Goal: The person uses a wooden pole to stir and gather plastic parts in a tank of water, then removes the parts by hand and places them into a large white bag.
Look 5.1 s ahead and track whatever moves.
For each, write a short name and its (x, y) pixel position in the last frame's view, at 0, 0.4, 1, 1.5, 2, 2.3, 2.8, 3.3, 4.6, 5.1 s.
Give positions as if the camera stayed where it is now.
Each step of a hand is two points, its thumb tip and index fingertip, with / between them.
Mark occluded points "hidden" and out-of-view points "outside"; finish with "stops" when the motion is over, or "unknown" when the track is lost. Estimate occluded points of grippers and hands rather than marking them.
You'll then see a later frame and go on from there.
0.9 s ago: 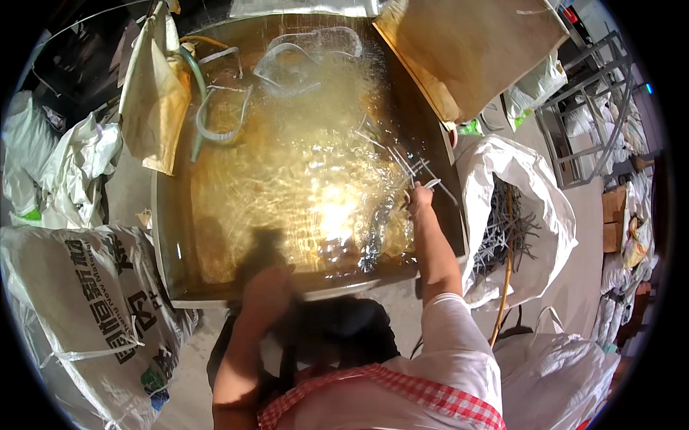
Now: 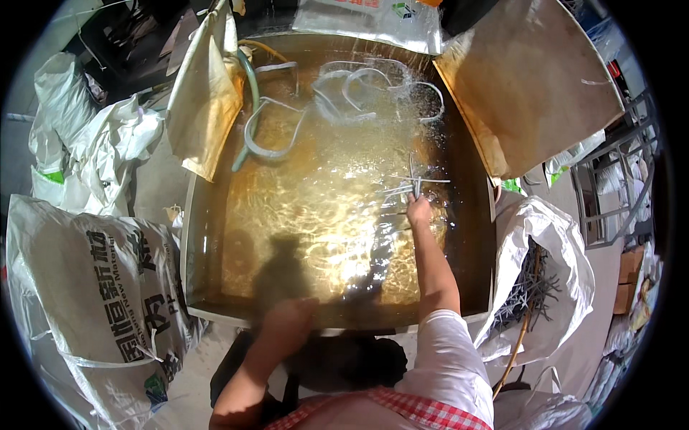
long wooden pole: (526, 320) (526, 320) (522, 316) (564, 373) (580, 355) (579, 385) (603, 337) (511, 274) (510, 147) (563, 157)
bunch of thin gray plastic sprues: (413, 186) (485, 292) hidden hidden hidden hidden hidden hidden hidden hidden
left hand: (312, 319)/(314, 303) (321, 332)/(325, 316) (327, 317)/(328, 301) (332, 317)/(336, 299) (337, 322)/(339, 306) (343, 324)/(344, 311) (332, 321)/(335, 305) (330, 329)/(329, 314) (334, 325)/(334, 315) (343, 329)/(342, 319)
right hand: (410, 194)/(412, 198) (482, 273)/(484, 264) (492, 364)/(503, 361) (558, 409)/(562, 398) (577, 385)/(584, 374) unknown

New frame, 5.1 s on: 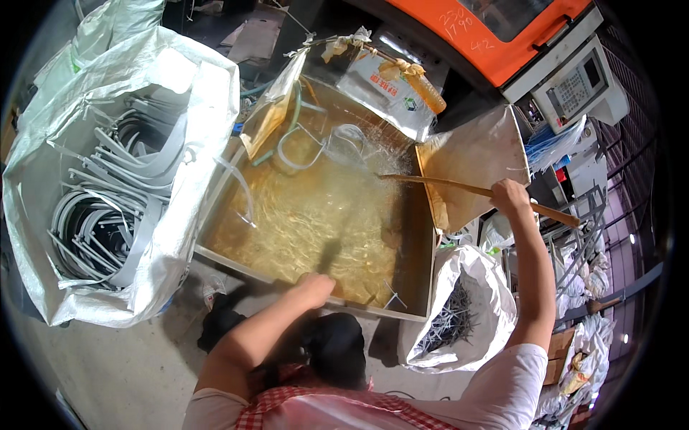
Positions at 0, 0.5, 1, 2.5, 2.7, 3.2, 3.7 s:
long wooden pole: (479, 191) (446, 195) (451, 238) (457, 238) (472, 260) (517, 321) (520, 394)
curved gray plastic band: (298, 150) (298, 150) (277, 202) (255, 239) stops
tangle of curved gray plastic bands: (350, 145) (350, 145) (350, 145) (311, 185) (307, 192) (314, 200) (314, 200)
left hand: (326, 294)/(325, 288) (326, 293)/(326, 287) (324, 292)/(323, 288) (329, 293)/(328, 287) (326, 295)/(327, 288) (313, 291)/(311, 284) (306, 291)/(306, 280)
right hand: (496, 201)/(499, 196) (492, 224)/(493, 217) (506, 261)/(507, 248) (496, 259)/(497, 246) (531, 290)/(532, 274) (553, 387)/(560, 393) outside

